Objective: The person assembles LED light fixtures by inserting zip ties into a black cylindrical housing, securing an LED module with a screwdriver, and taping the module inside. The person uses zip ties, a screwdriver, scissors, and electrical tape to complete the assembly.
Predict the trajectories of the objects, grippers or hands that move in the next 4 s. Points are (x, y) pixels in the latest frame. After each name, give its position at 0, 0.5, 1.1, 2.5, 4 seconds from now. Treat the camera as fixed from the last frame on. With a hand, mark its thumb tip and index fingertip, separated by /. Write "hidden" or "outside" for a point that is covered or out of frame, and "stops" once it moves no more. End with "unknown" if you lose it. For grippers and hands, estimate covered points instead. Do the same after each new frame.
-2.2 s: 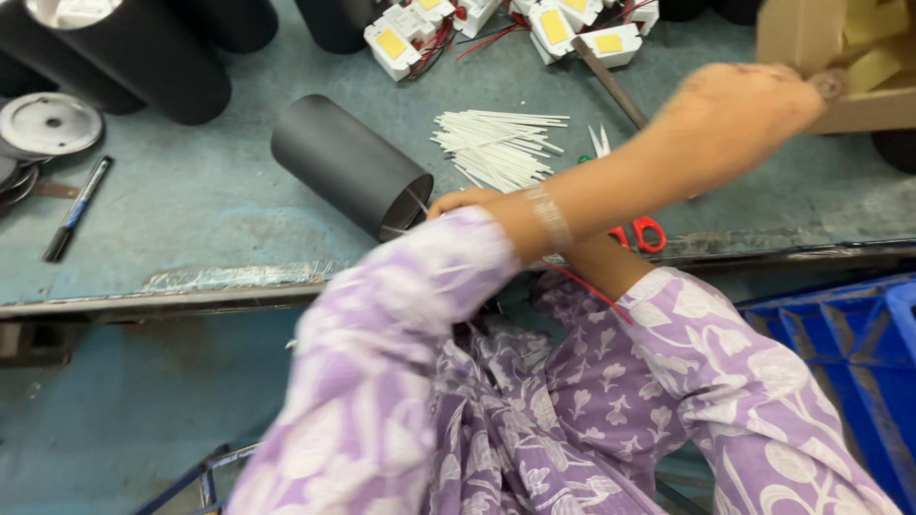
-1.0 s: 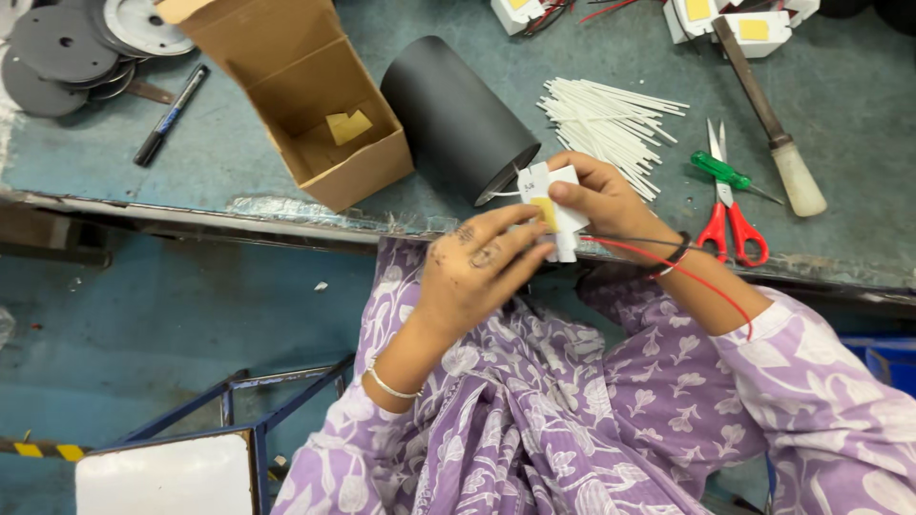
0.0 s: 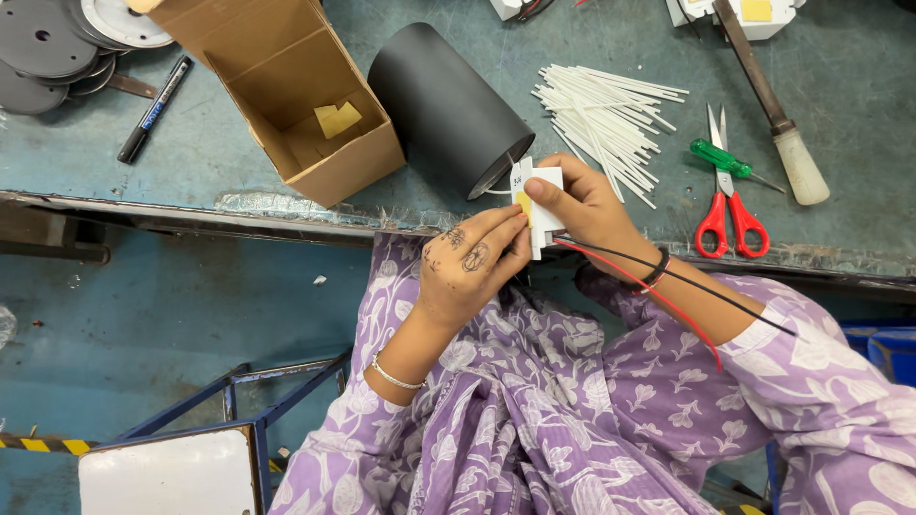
black cylindrical housing: (451, 109) (451, 109) (451, 109) (451, 109) (478, 131)
white LED driver with wires: (537, 203) (534, 213) (534, 202) (553, 198) (567, 166)
yellow tape backing piece: (522, 205) (527, 219) (523, 208) (302, 105) hidden
left hand: (526, 228)/(520, 218) (490, 217)/(484, 211) (528, 230)/(521, 225) (303, 134)/(294, 139) (477, 133)/(500, 106)
right hand: (535, 183)/(528, 187) (539, 189)/(535, 192) (539, 183)/(527, 190) (560, 170)/(543, 176) (597, 164)/(584, 152)

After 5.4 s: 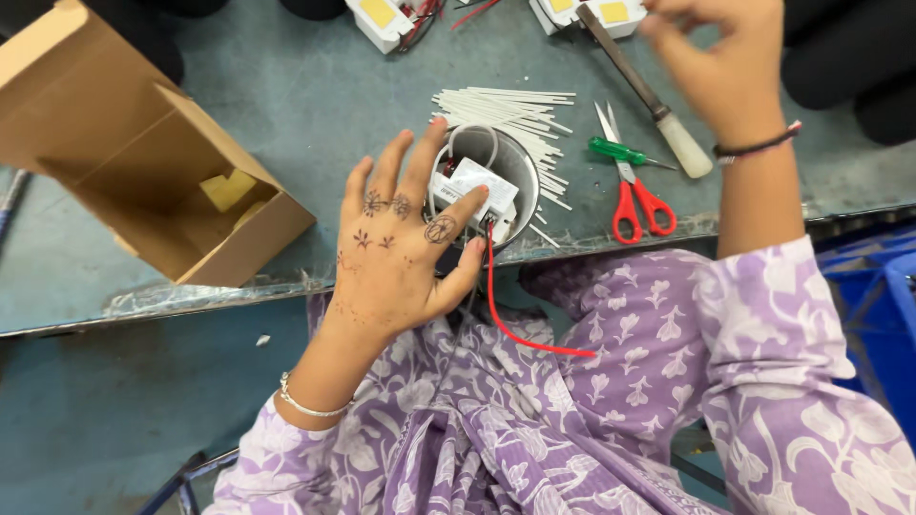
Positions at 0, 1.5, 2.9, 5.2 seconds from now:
metal file with white handle: (647, 94) (630, 42) (692, 109) (692, 109)
bunch of white zip ties: (512, 117) (512, 117) (512, 117) (471, 87)
left hand: (478, 247)/(483, 192) (531, 238)/(451, 141) (514, 241)/(430, 179) unknown
right hand: (650, 39)/(652, 30) (532, 39)/(550, 150) (478, 148)/(473, 137) (482, 111)/(466, 76)

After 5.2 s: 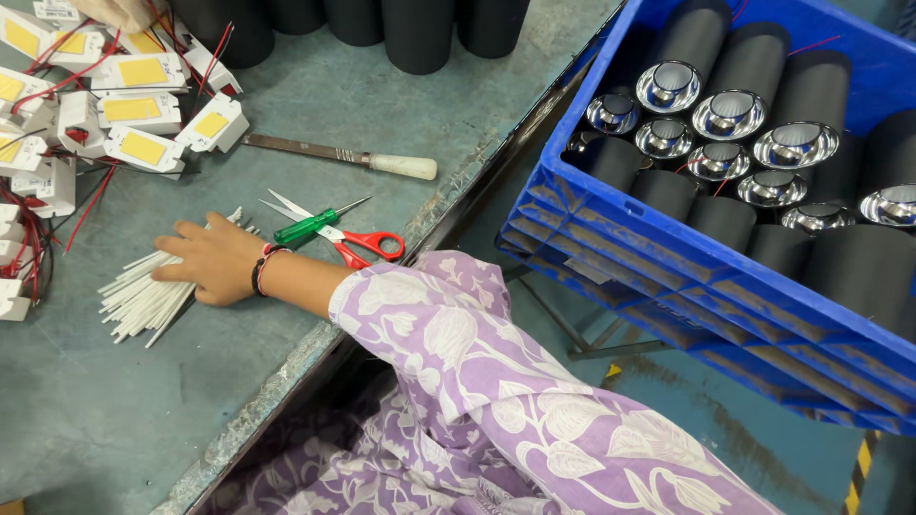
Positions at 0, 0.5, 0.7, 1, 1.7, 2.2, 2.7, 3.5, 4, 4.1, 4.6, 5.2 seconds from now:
bunch of white zip ties: (160, 286) (172, 263) (178, 240) (186, 246) (186, 257) stops
black cylindrical housing: hidden hidden hidden outside (17, 426) outside outside outside stops
white LED driver with wires: outside outside outside outside outside (16, 332) (197, 414) (167, 425) stops
green-handled screwdriver: (309, 226) (309, 226) (309, 226) (309, 226) (309, 226) (309, 226) (309, 226) (313, 231) (72, 438) (60, 490) (96, 458) (103, 475)
right hand: (201, 286)/(156, 275) (206, 256)/(178, 242) (201, 241)/(178, 221) (240, 249)/(199, 209) (151, 307)/(106, 273) (102, 301)/(49, 288) (187, 360)/(203, 349) (353, 221)/(335, 201) (146, 344)/(188, 343) (120, 362)/(203, 383) (142, 375)/(211, 369) (144, 396)/(215, 383)

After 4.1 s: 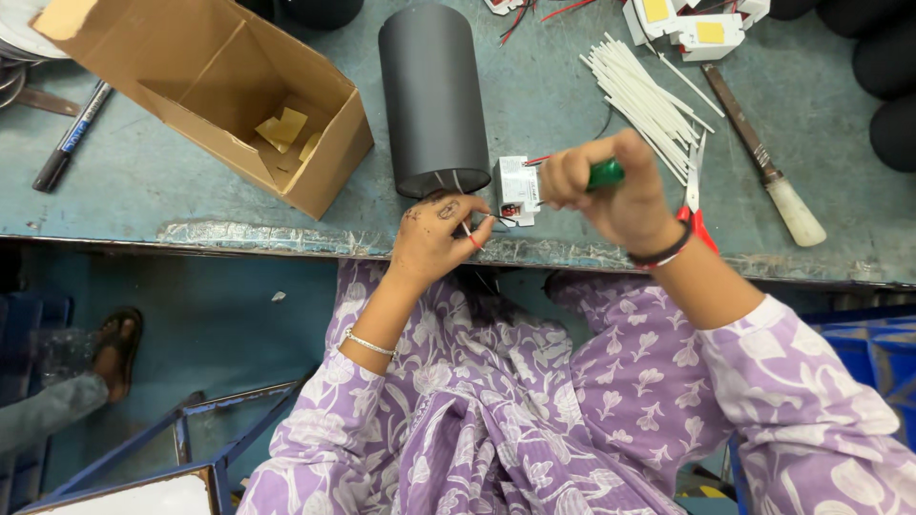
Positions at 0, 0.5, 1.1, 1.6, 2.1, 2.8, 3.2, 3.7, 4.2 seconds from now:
green-handled screwdriver: (601, 175) (584, 174) (572, 187) (563, 193) (569, 181) (567, 185) (571, 172) (609, 166) (534, 205)
left hand: (490, 218)/(483, 210) (488, 214)/(481, 205) (491, 215)/(486, 207) (493, 214)/(493, 205) (494, 210)/(491, 203) (493, 210)/(491, 204) (493, 206)/(492, 198) (502, 209)/(499, 201) (504, 219)/(501, 201)
right hand: (633, 130)/(599, 194) (587, 148)/(590, 189) (571, 162)/(580, 199) (559, 169)/(572, 204) (568, 152)/(576, 193) (569, 155)/(577, 193) (574, 141)/(577, 177) (623, 133)/(615, 176) (518, 214)/(521, 204)

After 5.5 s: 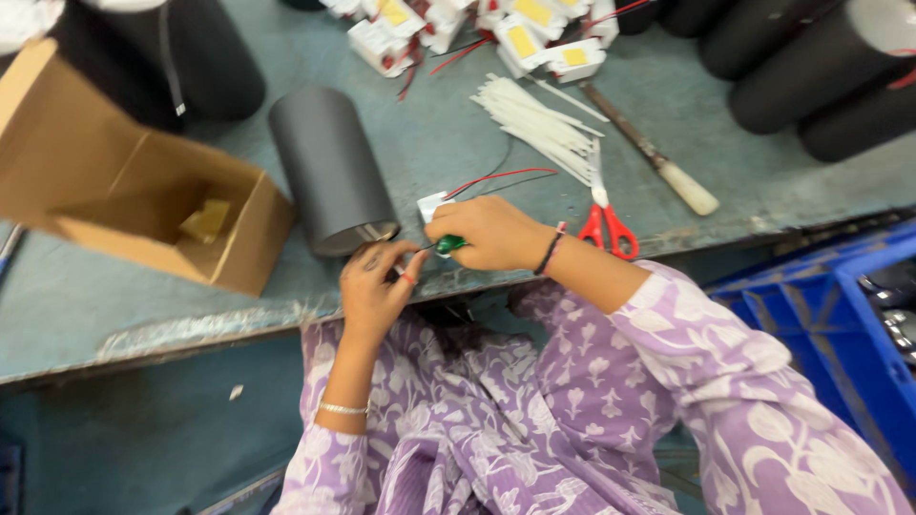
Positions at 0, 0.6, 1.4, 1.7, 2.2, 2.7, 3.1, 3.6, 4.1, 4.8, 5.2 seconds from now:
green-handled screwdriver: (449, 245) (460, 223) (456, 218) (455, 217) (462, 213) (471, 220) (466, 216) (465, 211) (456, 211) (492, 200) (490, 202)
right hand: (452, 250)/(442, 242) (441, 249)/(438, 244) (437, 242)/(441, 238) (437, 240)/(435, 239) (439, 243)/(461, 236) (444, 252)/(461, 246) (442, 249)/(465, 237) (439, 244)/(462, 234) (428, 227)/(454, 233) (486, 175)/(498, 205) (483, 176)/(496, 207)

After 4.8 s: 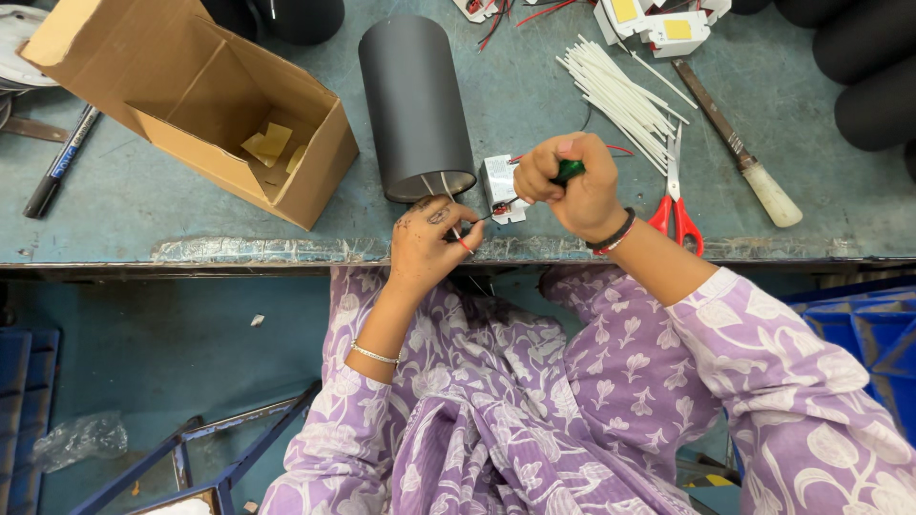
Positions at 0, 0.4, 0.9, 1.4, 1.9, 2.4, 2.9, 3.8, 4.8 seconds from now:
left hand: (480, 224)/(469, 222) (482, 221)/(474, 217) (483, 220)/(475, 213) (482, 226)/(483, 212) (486, 220)/(482, 208) (488, 219)/(482, 210) (494, 212)/(487, 205) (498, 215)/(499, 200) (505, 216)/(506, 200)
right hand: (568, 141)/(570, 177) (564, 143)/(568, 179) (559, 149)/(567, 181) (555, 149)/(564, 183) (552, 153)/(561, 186) (552, 151)/(561, 185) (552, 153)/(559, 186) (557, 144)/(567, 180) (566, 141)/(580, 175)

